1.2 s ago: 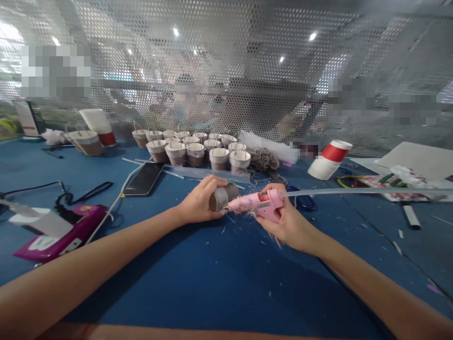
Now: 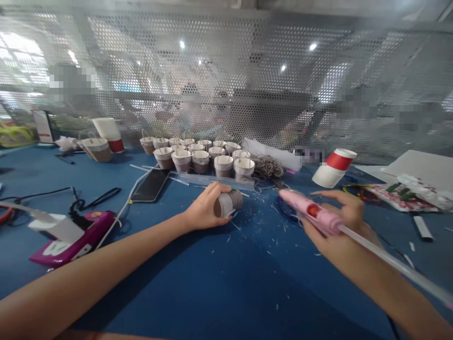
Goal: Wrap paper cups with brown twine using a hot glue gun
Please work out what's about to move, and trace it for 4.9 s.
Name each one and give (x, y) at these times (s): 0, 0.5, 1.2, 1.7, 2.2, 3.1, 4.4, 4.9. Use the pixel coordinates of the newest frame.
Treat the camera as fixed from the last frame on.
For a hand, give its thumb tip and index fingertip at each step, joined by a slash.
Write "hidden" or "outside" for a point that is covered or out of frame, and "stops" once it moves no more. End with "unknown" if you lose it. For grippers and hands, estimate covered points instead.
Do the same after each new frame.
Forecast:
pink hot glue gun: (314, 212) (335, 215) (345, 195) (354, 196) (362, 218) (365, 222) stops
thin wooden stick: hidden hidden hidden hidden hidden (245, 184) (310, 169) (243, 205)
translucent plastic strip: (215, 181) (215, 181) (215, 181) (215, 181) (215, 181) (215, 181) (267, 186) (267, 204)
left hand: (231, 218)/(233, 193) (229, 211)/(229, 189) (229, 211)/(228, 189) (228, 210)/(229, 189) (228, 212)/(229, 190) (227, 213)/(227, 188) (228, 203)/(233, 194) (230, 208)/(227, 195)
right hand: (300, 219)/(319, 196) (321, 219)/(348, 207) (353, 179)/(335, 185) (346, 201)/(345, 190) (357, 221)/(377, 233) (254, 197)/(250, 197) (303, 172)/(301, 179) (250, 211)/(255, 220)

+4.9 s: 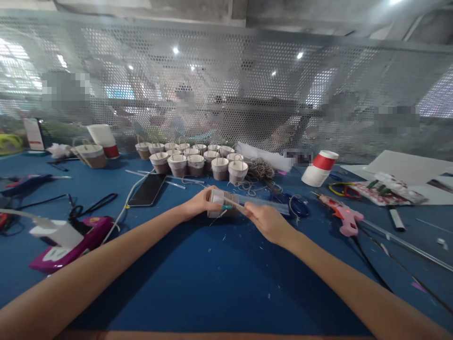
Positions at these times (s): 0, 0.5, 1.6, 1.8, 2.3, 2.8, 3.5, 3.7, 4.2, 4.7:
thin wooden stick: (237, 205) (230, 207) (230, 208) (230, 207) (230, 206) (231, 206) (229, 208) (229, 209) (230, 208) (246, 183)
left hand: (224, 208)/(222, 196) (225, 212)/(222, 197) (227, 217)/(225, 200) (227, 216)/(226, 199) (227, 217)/(226, 199) (228, 218)/(226, 199) (228, 220)/(226, 200) (227, 221)/(226, 200) stops
right hand: (244, 211)/(248, 219) (238, 211)/(245, 220) (238, 207)/(246, 215) (240, 207)/(249, 217) (241, 206)/(249, 221) (239, 203)/(250, 220) (238, 207)/(246, 215) (241, 209)/(249, 216) (242, 206)/(251, 224) (251, 195)/(256, 213)

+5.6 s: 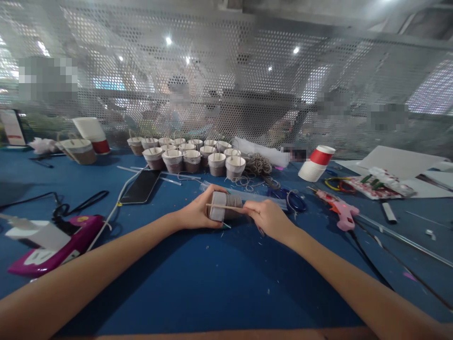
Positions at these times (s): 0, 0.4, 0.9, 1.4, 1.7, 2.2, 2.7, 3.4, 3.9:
twine-wrapped paper cup: (225, 207) (225, 203) (215, 186) (220, 187) stops
thin wooden stick: (226, 207) (236, 189) (244, 195) (244, 205) stops
short piece of twine: (290, 202) (290, 202) (290, 202) (290, 202) (290, 200) (290, 199) (298, 197) (274, 190) (258, 212)
left hand: (223, 226)/(227, 194) (224, 224)/(225, 193) (208, 178)/(210, 172) (223, 198)/(217, 181) (223, 198)/(217, 182) (221, 196)/(219, 182) (221, 194)/(222, 182) (214, 197)/(221, 183) (214, 193)/(219, 183)
right hand: (241, 208)/(249, 221) (245, 195)/(252, 214) (253, 198)/(252, 193) (294, 194)/(307, 185) (290, 197)/(304, 192) (282, 200)/(294, 203) (302, 190)/(303, 191) (274, 190)/(276, 192) (261, 207)/(258, 214)

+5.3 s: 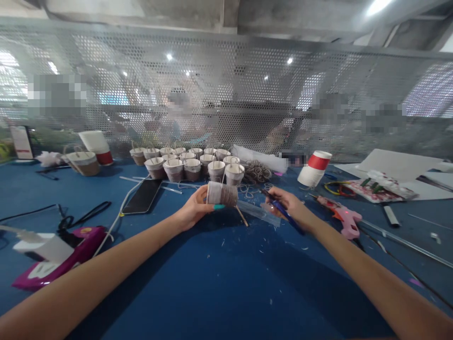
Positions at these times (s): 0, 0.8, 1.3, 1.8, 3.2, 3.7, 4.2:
twine-wrapped paper cup: (222, 195) (228, 207) (229, 208) (227, 208) (210, 199) (212, 204) (220, 211)
blue-handled scissors: hidden (258, 212) (258, 212) (259, 213) (286, 200) (269, 203) (265, 206)
translucent plastic strip: (255, 212) (255, 212) (255, 212) (255, 212) (255, 212) (242, 221) hidden
left hand: (220, 207)/(219, 188) (220, 215)/(228, 198) (220, 215)/(228, 199) (220, 215)/(229, 199) (200, 185)/(214, 189) (204, 185)/(221, 197) (218, 204)/(222, 196)

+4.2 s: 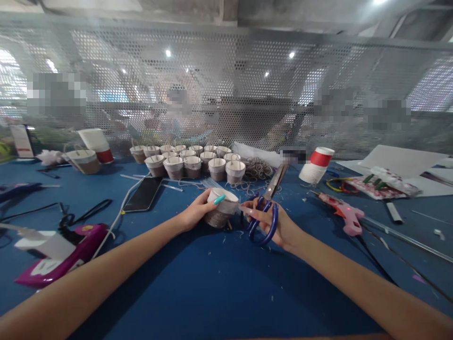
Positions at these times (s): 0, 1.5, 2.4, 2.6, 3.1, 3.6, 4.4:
twine-wrapped paper cup: (221, 208) (213, 197) (216, 198) (216, 196) (206, 192) (207, 193) (206, 190)
blue-handled scissors: (266, 203) (283, 192) (287, 197) (286, 197) (286, 197) (286, 195) (291, 201)
left hand: (219, 201)/(223, 194) (214, 192)/(212, 186) (225, 210)/(218, 187) (224, 205)/(218, 188) (204, 185)/(209, 183) (207, 185)/(211, 186) (216, 194)/(198, 172)
right hand: (247, 211)/(256, 210) (265, 190)/(276, 193) (284, 202)/(292, 205) (284, 202)/(292, 205) (284, 202)/(291, 207) (283, 200)/(290, 203) (289, 201)/(298, 205)

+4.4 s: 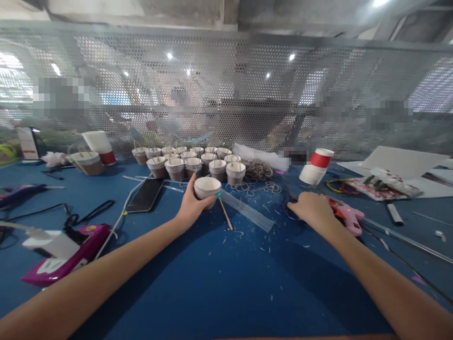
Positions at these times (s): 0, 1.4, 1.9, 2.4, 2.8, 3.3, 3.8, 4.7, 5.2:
twine-wrapped paper cup: (207, 191) (178, 186) (170, 194) stops
blue-handled scissors: (291, 202) (301, 209) stops
left hand: (216, 195)/(199, 173) (189, 188)/(163, 170) (215, 206)/(226, 201) (205, 198)/(205, 185) (202, 197)/(206, 190) (203, 197)/(207, 191) (206, 195)/(209, 189) (227, 204)/(222, 204) (223, 198)/(212, 208)
right hand: (290, 202)/(298, 207) (256, 211)/(252, 194) (249, 229)/(241, 214) (274, 186)/(275, 181) (276, 179)/(280, 175) (284, 168)/(289, 169) (270, 155)/(273, 155) (241, 195)/(243, 194) (231, 215)/(238, 212)

